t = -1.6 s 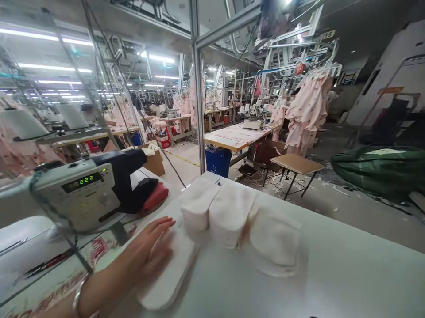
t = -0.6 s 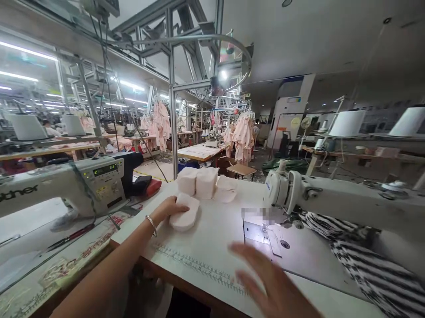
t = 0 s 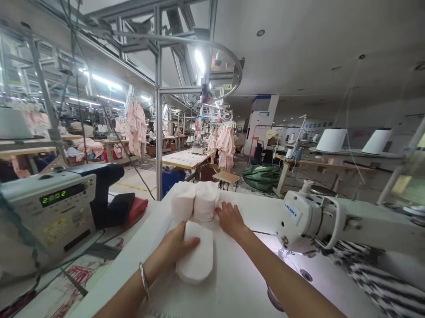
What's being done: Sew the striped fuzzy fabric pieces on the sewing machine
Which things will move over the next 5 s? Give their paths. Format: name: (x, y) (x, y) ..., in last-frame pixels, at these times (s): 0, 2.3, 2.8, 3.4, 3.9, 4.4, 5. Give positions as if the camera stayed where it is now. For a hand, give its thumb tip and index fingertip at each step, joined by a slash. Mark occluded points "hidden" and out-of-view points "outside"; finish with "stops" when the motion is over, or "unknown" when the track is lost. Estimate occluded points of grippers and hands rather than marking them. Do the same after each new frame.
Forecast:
flat stack of white lining pieces: (196, 254) (209, 251) stops
loose stack of white lining pieces: (222, 210) (205, 227) stops
white lining piece: hidden (203, 220) (216, 215) (206, 217) (264, 232) (316, 302) (317, 289)
striped fuzzy fabric piece: hidden hidden hidden hidden hidden (418, 294) outside
left hand: (197, 239)/(192, 226) (198, 211)/(191, 203) (214, 198)/(215, 198) (204, 196)/(203, 198) (245, 208)/(247, 210) outside/(321, 315) (417, 303)/outside

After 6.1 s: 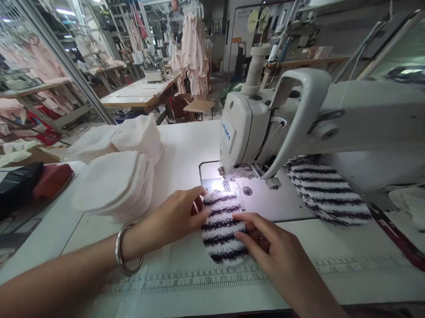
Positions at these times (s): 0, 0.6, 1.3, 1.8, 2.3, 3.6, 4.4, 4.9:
striped fuzzy fabric piece: (223, 227) (220, 237) (219, 232) (223, 219) (224, 216) (218, 200) (214, 191) (215, 193)
left hand: (211, 212)/(208, 205) (216, 202)/(211, 202) (214, 201)/(215, 193) (222, 216)/(232, 198) (221, 213)/(233, 196) (218, 219)/(230, 219) (218, 196)/(225, 199) (210, 201)/(219, 203)
right hand: (240, 230)/(233, 219) (245, 239)/(234, 212) (250, 237)/(237, 215) (250, 222)/(228, 205) (254, 221)/(229, 201) unknown

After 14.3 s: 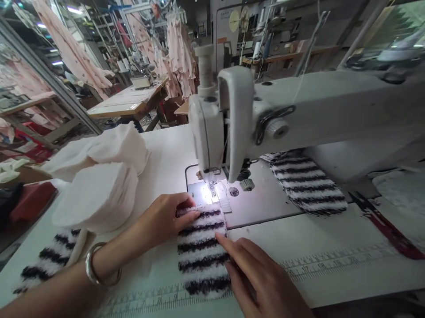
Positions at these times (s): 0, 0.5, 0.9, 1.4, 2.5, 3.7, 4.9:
striped fuzzy fabric piece: (203, 251) (205, 252) (210, 251) (208, 223) (204, 212) (197, 195) (209, 210)
left hand: (200, 212)/(193, 216) (204, 211)/(195, 214) (205, 232)/(220, 217) (201, 212)/(215, 200) (203, 236)/(211, 232) (194, 200)/(207, 204) (205, 215)/(211, 209)
right hand: (235, 264)/(214, 233) (237, 264)/(220, 232) (233, 254)/(215, 223) (233, 219)/(212, 202) (226, 262)/(211, 238) (233, 229)/(208, 204) (243, 211)/(215, 200)

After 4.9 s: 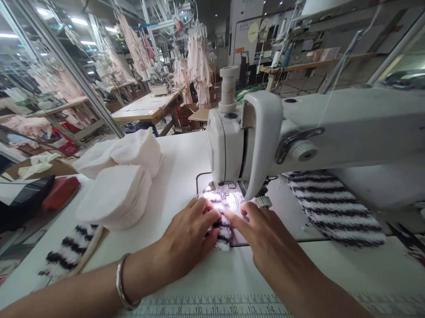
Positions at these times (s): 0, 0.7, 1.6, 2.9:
striped fuzzy fabric piece: (218, 221) (213, 214) (213, 215) (207, 186)
left hand: (214, 226)/(221, 221) (216, 236)/(221, 238) (211, 235)/(216, 237) (207, 197)/(213, 187)
right hand: (255, 228)/(225, 212) (290, 275)/(246, 235) (276, 279)/(237, 234) (258, 243)/(225, 215)

